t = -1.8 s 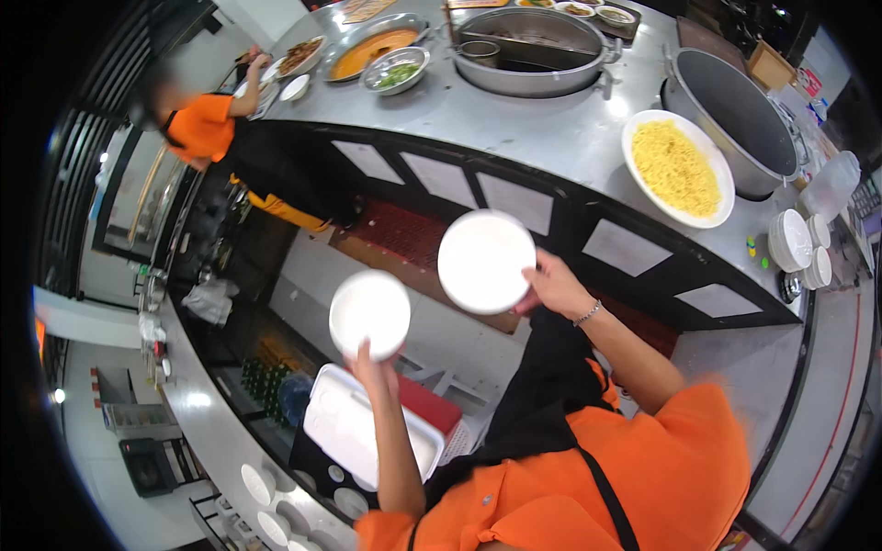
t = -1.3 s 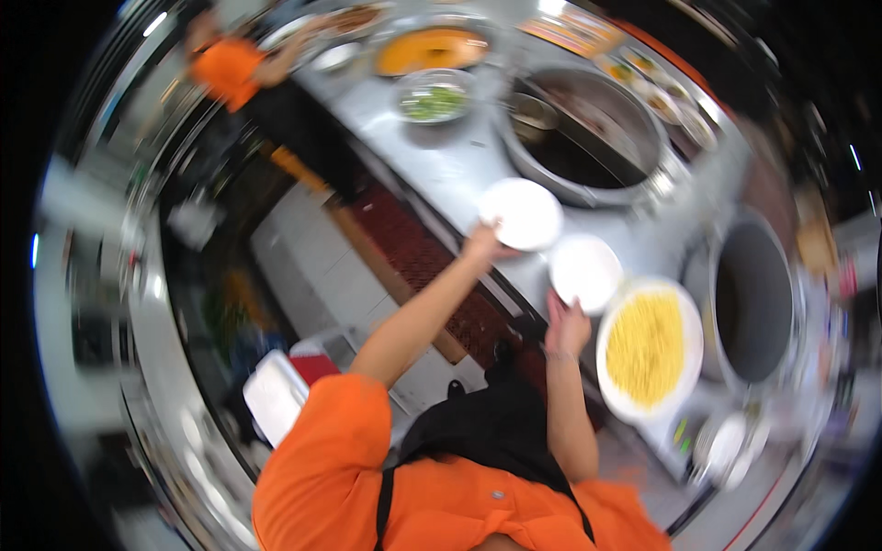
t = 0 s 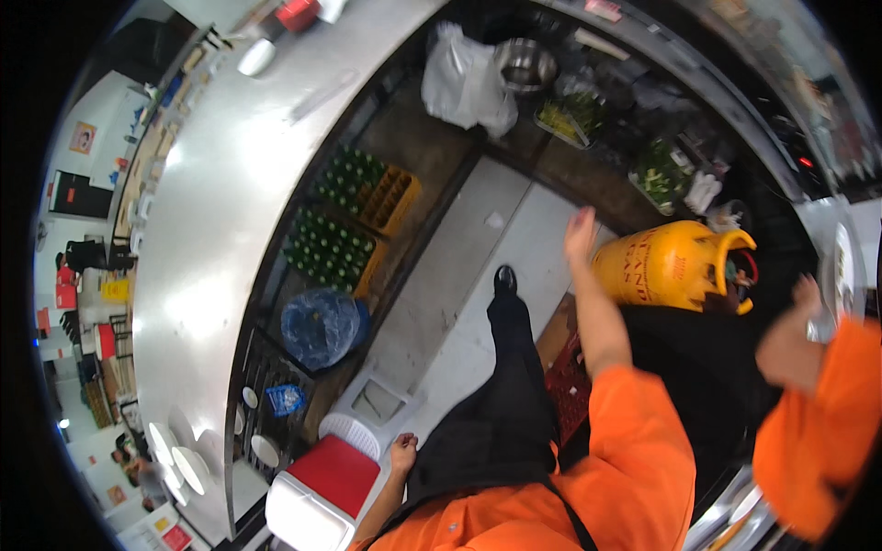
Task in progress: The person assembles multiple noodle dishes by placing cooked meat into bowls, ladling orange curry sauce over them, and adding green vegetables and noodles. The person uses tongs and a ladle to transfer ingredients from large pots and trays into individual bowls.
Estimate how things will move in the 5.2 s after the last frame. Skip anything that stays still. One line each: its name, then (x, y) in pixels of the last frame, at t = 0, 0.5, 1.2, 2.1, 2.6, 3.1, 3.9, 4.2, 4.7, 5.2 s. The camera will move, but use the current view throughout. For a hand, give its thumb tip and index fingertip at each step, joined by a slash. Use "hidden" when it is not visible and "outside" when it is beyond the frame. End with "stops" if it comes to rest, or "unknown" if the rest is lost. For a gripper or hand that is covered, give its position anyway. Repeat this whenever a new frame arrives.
left hand: (415, 438)/(415, 437) (468, 481)/(470, 481) (510, 499)/(515, 492) outside outside outside outside outside outside outside
right hand: (575, 221)/(587, 214) (576, 129)/(579, 135) (391, 490)/(391, 484) outside outside outside outside outside outside outside

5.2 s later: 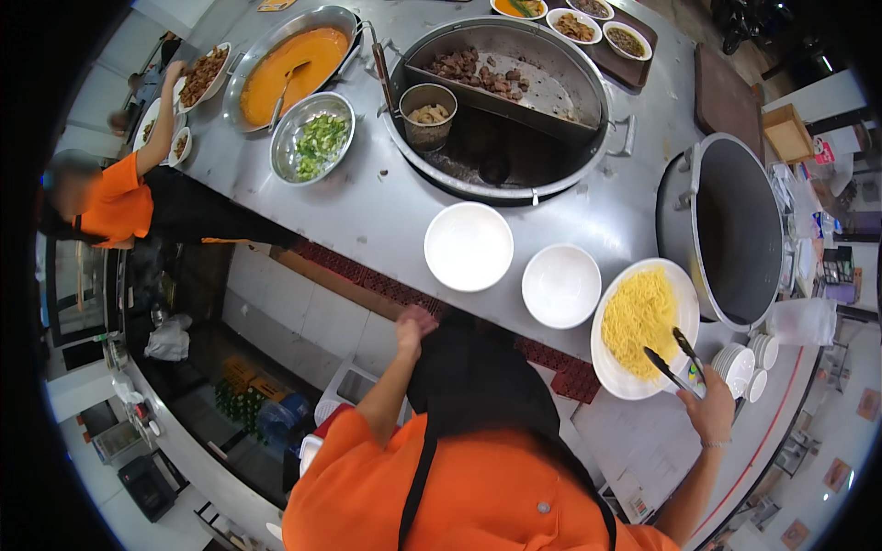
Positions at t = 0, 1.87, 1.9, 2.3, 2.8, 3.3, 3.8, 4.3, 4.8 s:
white bowl: (469, 247) (469, 247) (469, 247) (469, 247) (425, 270) (321, 229) (414, 105) (435, 107) (461, 123)
black-tipped metal tongs: (678, 364) (685, 402) (683, 396) (653, 274) (525, 67) (527, 80) (529, 93) (529, 93) hidden
metal strainer basket with wooden handle: (427, 116) (427, 116) (427, 116) (427, 116) (427, 116) (437, 115) (446, 38) (490, 84) (516, 83)
portion of pale sliced meat: (429, 114) (429, 114) (429, 114) (429, 114) (429, 114) (427, 119) (441, 126) (457, 134) (476, 144)
left hand: (410, 310)/(415, 307) (430, 302)/(427, 314) (429, 297)/(427, 306) (440, 271)/(431, 269) (406, 298)/(414, 269) (300, 238)/(325, 229) (373, 110)/(424, 106) (392, 102)/(427, 103) (409, 109)/(451, 110)
right hand: (685, 395)/(710, 368) (672, 427)/(693, 420) (670, 422)/(691, 416) (649, 303)/(659, 293) (515, 77)/(542, 63) (421, 75)/(430, 69) (545, 56)/(599, 62) (465, 191)/(476, 202) (484, 190)/(490, 187)

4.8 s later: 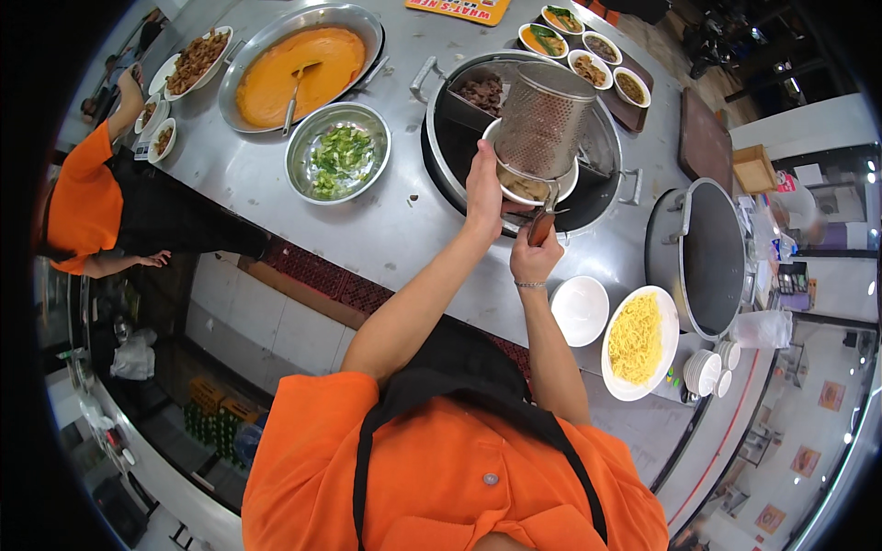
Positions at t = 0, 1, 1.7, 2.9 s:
white bowl: (529, 168) (384, 244) (362, 235) (362, 235)
metal strainer basket with wooden handle: (543, 121) (541, 135) (491, 149) (460, 155)
portion of pale sliced meat: (525, 183) (383, 247) (360, 236) (360, 236)
left hand: (478, 143)/(504, 147) (349, 245)/(365, 241) (354, 297)/(362, 293) (357, 381)/(348, 399)
right hand: (527, 226)/(532, 223) (583, 206)/(596, 219) (463, 135)/(473, 113) (572, 149)/(573, 145)

